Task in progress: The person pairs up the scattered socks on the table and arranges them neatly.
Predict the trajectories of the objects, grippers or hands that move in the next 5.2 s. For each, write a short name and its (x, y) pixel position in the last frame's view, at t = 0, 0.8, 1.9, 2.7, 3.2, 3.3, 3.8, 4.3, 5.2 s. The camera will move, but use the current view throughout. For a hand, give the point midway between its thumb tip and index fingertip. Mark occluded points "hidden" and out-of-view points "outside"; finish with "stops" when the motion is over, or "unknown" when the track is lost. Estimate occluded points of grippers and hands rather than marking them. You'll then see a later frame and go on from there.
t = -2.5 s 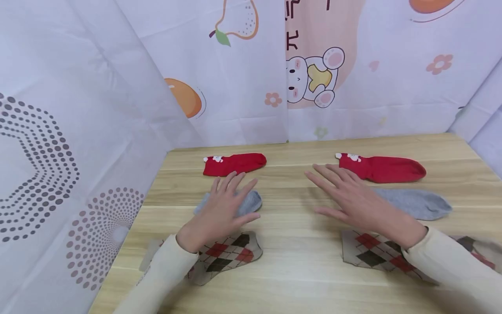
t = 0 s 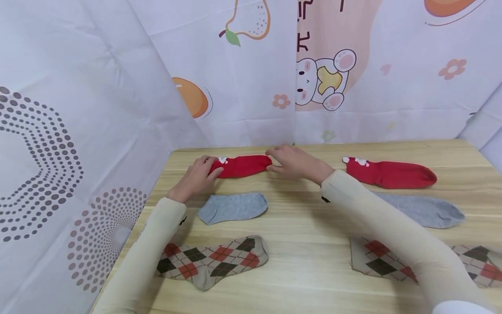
red sock with white decoration: (240, 166) (240, 166) (242, 170) (247, 167) (255, 169) (258, 171) (270, 177) (286, 191) (304, 216)
left hand: (216, 167) (214, 160) (214, 167) (214, 164) (221, 167) (223, 167) (232, 173) (244, 186) (261, 208)
right hand: (265, 164) (259, 164) (269, 165) (278, 161) (290, 164) (293, 166) (305, 172) (323, 186) (346, 212)

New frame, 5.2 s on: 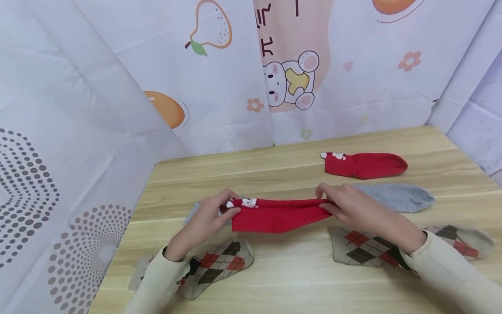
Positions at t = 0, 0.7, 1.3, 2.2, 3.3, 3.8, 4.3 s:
red sock with white decoration: (278, 215) (286, 223) (290, 222) (293, 221) stops
left hand: (238, 211) (251, 219) (256, 217) (260, 214) (263, 203) (271, 195) (282, 189)
right hand: (319, 207) (323, 212) (325, 212) (331, 212) (338, 195) (348, 185) (364, 171)

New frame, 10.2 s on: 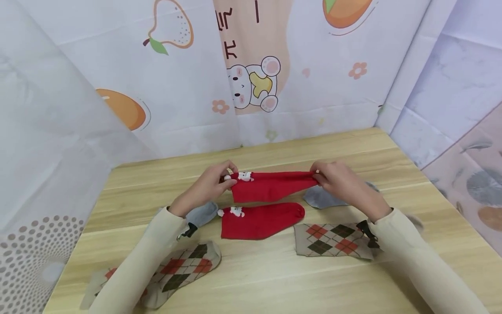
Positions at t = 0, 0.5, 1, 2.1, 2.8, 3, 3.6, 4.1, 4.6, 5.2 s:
red sock with white decoration: (272, 185) (263, 204) (259, 216) (255, 220) (259, 219) (258, 219) (260, 212) (261, 205) (260, 195) (256, 182)
left hand: (235, 180) (226, 200) (224, 211) (242, 235) (245, 248) (246, 248) (247, 242) (249, 230) (250, 218) (248, 201)
right hand: (313, 177) (304, 194) (299, 208) (272, 228) (271, 236) (273, 236) (273, 230) (272, 223) (271, 212) (267, 194)

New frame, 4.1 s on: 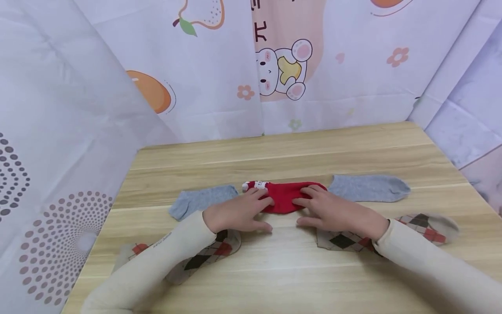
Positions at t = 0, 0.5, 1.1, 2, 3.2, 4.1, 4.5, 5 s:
red sock with white decoration: (284, 196) (283, 185) (280, 172) (280, 153) (280, 143) stops
left hand: (271, 220) (272, 208) (270, 191) (271, 169) (268, 153) (233, 171) (202, 178) (174, 184)
right hand: (295, 215) (294, 203) (289, 185) (289, 162) (287, 152) (275, 169) (252, 177) (233, 184)

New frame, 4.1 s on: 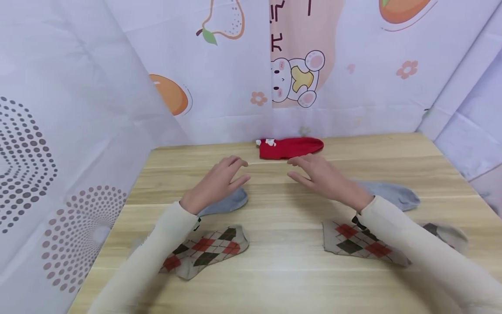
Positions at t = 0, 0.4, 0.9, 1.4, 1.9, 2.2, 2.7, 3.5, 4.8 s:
gray ankle sock: (224, 203) (224, 203) (224, 203) (224, 203) (213, 203) (219, 204) (221, 196) (243, 192) (288, 212)
left hand: (247, 173) (216, 177) (189, 183) (186, 199) (189, 201) (197, 201) (195, 194) (207, 194) (252, 213)
right hand: (287, 171) (264, 178) (246, 184) (249, 198) (249, 201) (255, 202) (264, 193) (296, 190) (334, 211)

